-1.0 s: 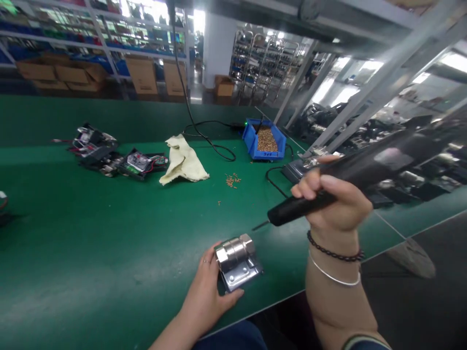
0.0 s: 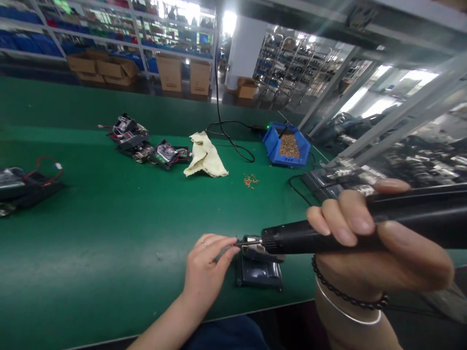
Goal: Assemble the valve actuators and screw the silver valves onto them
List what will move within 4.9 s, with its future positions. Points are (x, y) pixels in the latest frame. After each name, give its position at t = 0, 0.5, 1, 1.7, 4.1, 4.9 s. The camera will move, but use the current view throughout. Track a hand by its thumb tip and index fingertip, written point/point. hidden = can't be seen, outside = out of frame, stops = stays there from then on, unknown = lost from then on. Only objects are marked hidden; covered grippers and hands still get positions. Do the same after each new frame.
black electric screwdriver: (365, 224) (352, 237) (296, 182) (266, 182) (338, 242) (326, 174)
left hand: (235, 243)/(237, 242) (236, 250)/(232, 256) (254, 283)/(232, 230) (261, 285)/(236, 230) unknown
right hand: (389, 220)/(398, 190) (369, 244)/(378, 203) (265, 193)/(271, 175) (242, 196)/(244, 182) (311, 276)/(297, 227) (300, 168)/(310, 162)

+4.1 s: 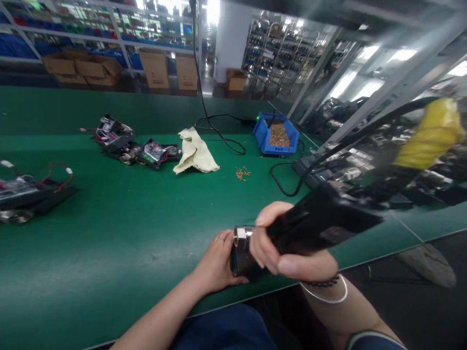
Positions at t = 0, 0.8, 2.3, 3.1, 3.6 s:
black electric screwdriver: (310, 224) (309, 160) (342, 189) (343, 186) (324, 182)
black actuator with silver valve: hidden (252, 252) (242, 246) (240, 249) (239, 248)
right hand: (287, 259)/(272, 213) (284, 156)/(294, 149) (307, 194)/(312, 177) (305, 192)/(314, 178) (296, 189)/(302, 178)

